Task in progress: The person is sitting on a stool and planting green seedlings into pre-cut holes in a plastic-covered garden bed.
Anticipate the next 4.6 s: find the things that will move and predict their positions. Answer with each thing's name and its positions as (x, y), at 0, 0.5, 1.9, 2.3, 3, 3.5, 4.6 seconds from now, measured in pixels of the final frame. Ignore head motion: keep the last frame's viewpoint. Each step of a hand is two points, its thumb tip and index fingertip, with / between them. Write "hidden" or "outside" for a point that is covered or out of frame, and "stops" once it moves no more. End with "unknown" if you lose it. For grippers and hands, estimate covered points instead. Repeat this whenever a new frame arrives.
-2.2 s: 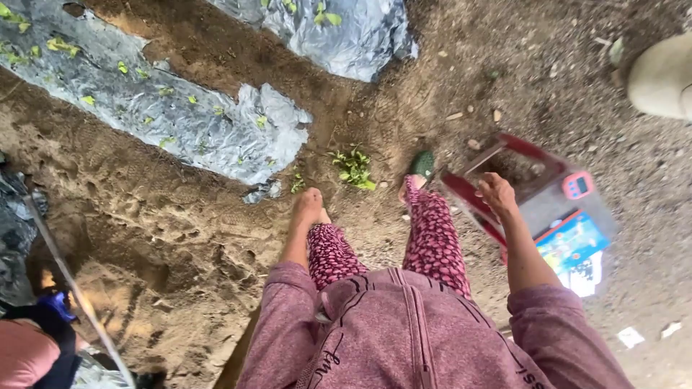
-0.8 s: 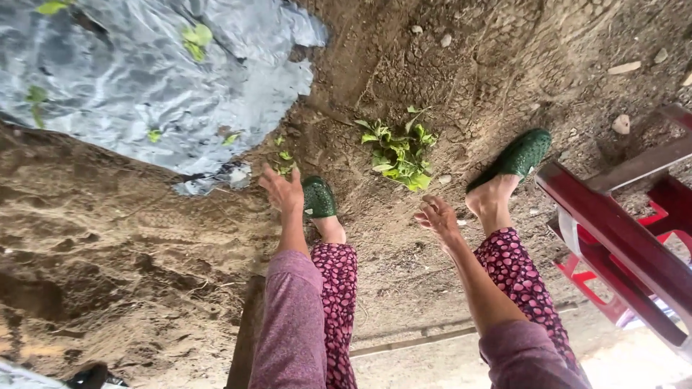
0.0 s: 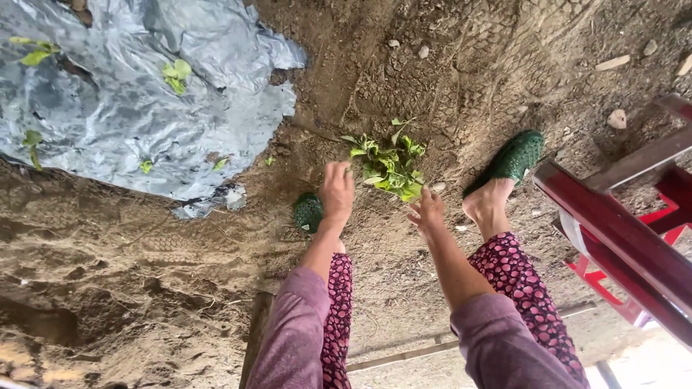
bunch of green seedlings: (389, 163) (391, 163) (393, 162) (395, 160) (376, 198) (348, 198) (329, 190)
left hand: (348, 170)/(350, 165) (395, 181)/(377, 149) (412, 191)/(404, 146) (392, 168)/(396, 159) (375, 205)/(374, 196) (357, 198)/(349, 191) (332, 194)/(322, 178)
right hand: (421, 179)/(416, 175) (460, 172)/(457, 171) (422, 156)/(423, 145) (435, 153)/(432, 144) (426, 162)/(430, 156) (413, 150)/(413, 150) (375, 152)/(380, 146)

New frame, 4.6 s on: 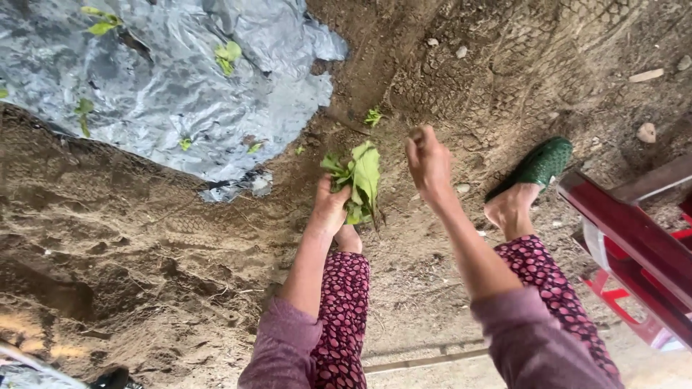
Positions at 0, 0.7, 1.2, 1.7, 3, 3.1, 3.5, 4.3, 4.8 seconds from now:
bunch of green seedlings: (357, 182) (371, 231) (390, 213) (310, 255) (279, 271) (275, 270) (307, 301) hidden hidden
single small green seedling: (373, 117) (413, 138) hidden hidden hidden hidden hidden hidden outside
left hand: (362, 183)/(353, 168) (374, 232)/(369, 213) (397, 220)/(386, 199) (316, 261)/(314, 235) (276, 278)/(270, 264) (274, 278)/(268, 264) (311, 310)/(297, 286) unknown
right hand: (406, 146)/(411, 140) (413, 148)/(415, 146) (399, 268)/(392, 263) (313, 171)/(312, 172) (306, 149)/(307, 153) (308, 160)/(309, 165) (396, 230)/(399, 239) outside outside

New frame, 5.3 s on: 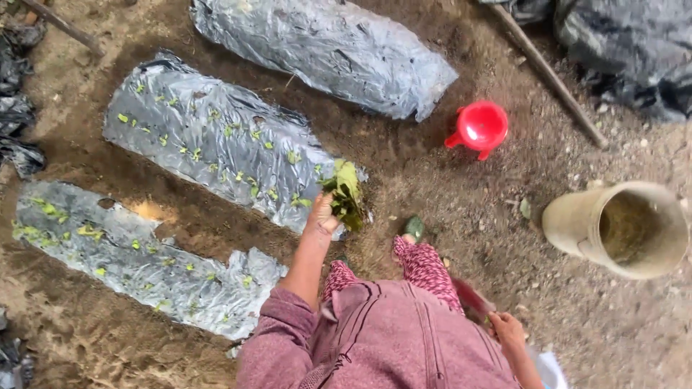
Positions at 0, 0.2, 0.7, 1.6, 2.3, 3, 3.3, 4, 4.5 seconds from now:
bunch of green seedlings: (345, 194) (347, 169) (336, 110) (303, 53) outside outside outside outside (333, 24)
left hand: (339, 188)/(326, 190) (342, 163)/(341, 162) (334, 107)/(328, 104) (301, 54)/(297, 53) outside outside outside outside (330, 21)/(329, 21)
right hand: (489, 311)/(490, 320) (531, 274)/(529, 281) (527, 199)/(531, 203) (499, 116)/(501, 124) (461, 67)/(464, 75) (412, 52)/(412, 60) (353, 23)/(361, 36) (364, 60)/(368, 68) (371, 66)/(374, 72)

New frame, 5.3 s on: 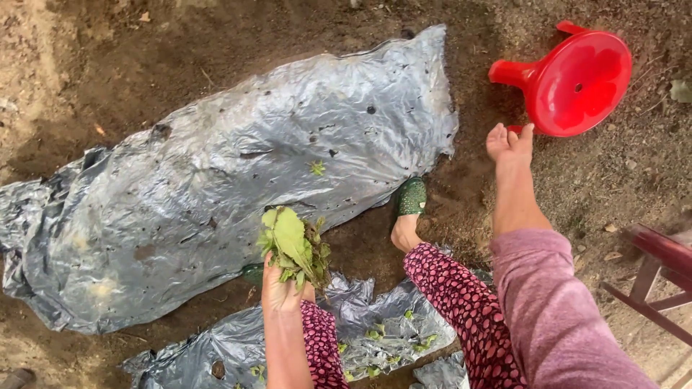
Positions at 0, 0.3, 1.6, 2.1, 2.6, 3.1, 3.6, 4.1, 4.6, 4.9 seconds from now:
bunch of green seedlings: (294, 246) (313, 224) (210, 283) (186, 269) (187, 231) (195, 269) (245, 222) (264, 211) (268, 201) (355, 151)
small red plastic stool: (576, 83) (575, 84) (362, 311) (351, 279) (351, 259) (352, 253) (360, 251) stops
left hand: (288, 247)/(283, 242) (307, 221)/(301, 213) (198, 304)/(189, 295) (172, 285)/(158, 281) (178, 258)/(163, 238) (190, 291)/(183, 283) (244, 244)/(230, 229) (265, 226)/(256, 213) (302, 218)/(294, 200) (380, 172)/(372, 153)
right hand: (532, 123)/(510, 131) (556, 112)/(528, 111) (353, 303)/(342, 279) (338, 269)/(333, 261) (344, 261)/(334, 248) (346, 255)/(337, 249) (311, 219)/(306, 206) (310, 230)/(303, 215) (509, 225)/(504, 212) (547, 171)/(539, 156)

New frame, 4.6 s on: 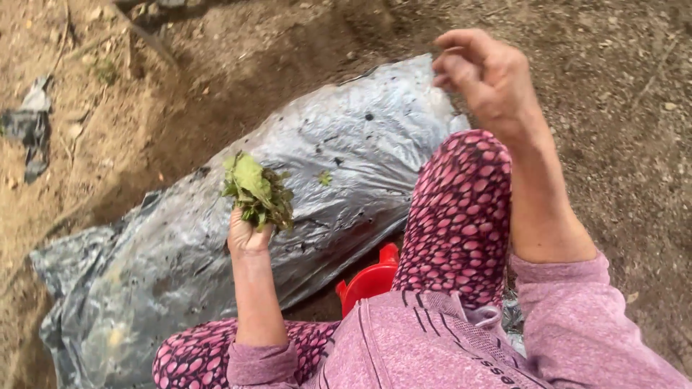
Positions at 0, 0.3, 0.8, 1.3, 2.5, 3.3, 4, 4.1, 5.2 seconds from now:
bunch of green seedlings: (257, 191) (338, 143) (449, 135) (488, 127) (499, 117) stops
single small green seedling: (324, 178) (324, 178) (324, 178) (324, 178) (324, 178) (324, 178) (326, 178) (325, 174) (305, 187)
left hand: (284, 196)/(279, 184) (361, 144)/(353, 132) (468, 118)/(456, 110) (500, 117)/(500, 98) (303, 234)/(302, 238) (313, 172)/(318, 166) (318, 176)/(318, 177) (319, 178)/(318, 177) (312, 194)/(307, 191)
right hand: (447, 59)/(435, 47) (521, 67)/(506, 59) (529, 87)/(504, 89) (523, 96)/(507, 98) (497, 113)/(491, 108) (378, 179)/(376, 161) (369, 160)/(373, 155) (367, 162)/(372, 154) (309, 192)/(305, 187)

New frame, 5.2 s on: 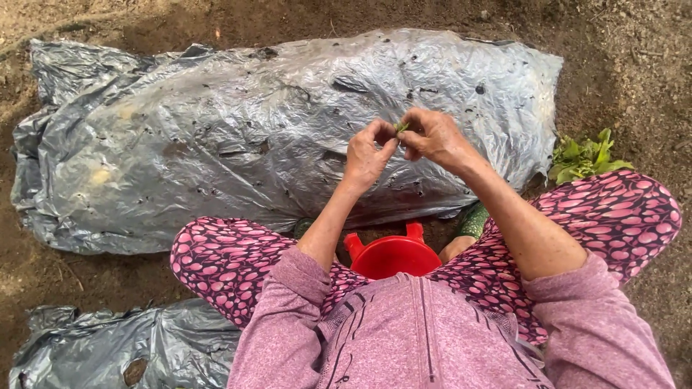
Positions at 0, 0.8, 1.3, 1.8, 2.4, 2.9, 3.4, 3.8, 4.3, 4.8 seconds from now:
single small green seedling: (399, 129) (511, 59) (605, 3) (563, 52) (561, 58) (550, 71) (558, 79) (562, 80) (552, 72) (548, 74)
left hand: (398, 141)/(395, 135) (390, 96)/(384, 94) (381, 95)/(383, 102) (381, 94)/(381, 97) (380, 89)/(377, 85) (402, 101)/(402, 97) (424, 107)/(423, 107) (482, 84)/(482, 81) (502, 88)/(511, 67) (507, 83)/(512, 70)
right hand: (403, 137)/(400, 129) (506, 65)/(502, 65) (598, 15)/(596, 14) (557, 53)/(560, 53) (558, 59)/(563, 60) (548, 71)/(554, 73) (555, 81)/(559, 83) (563, 85)/(563, 85) (552, 74)/(552, 75) (549, 75)/(549, 76)

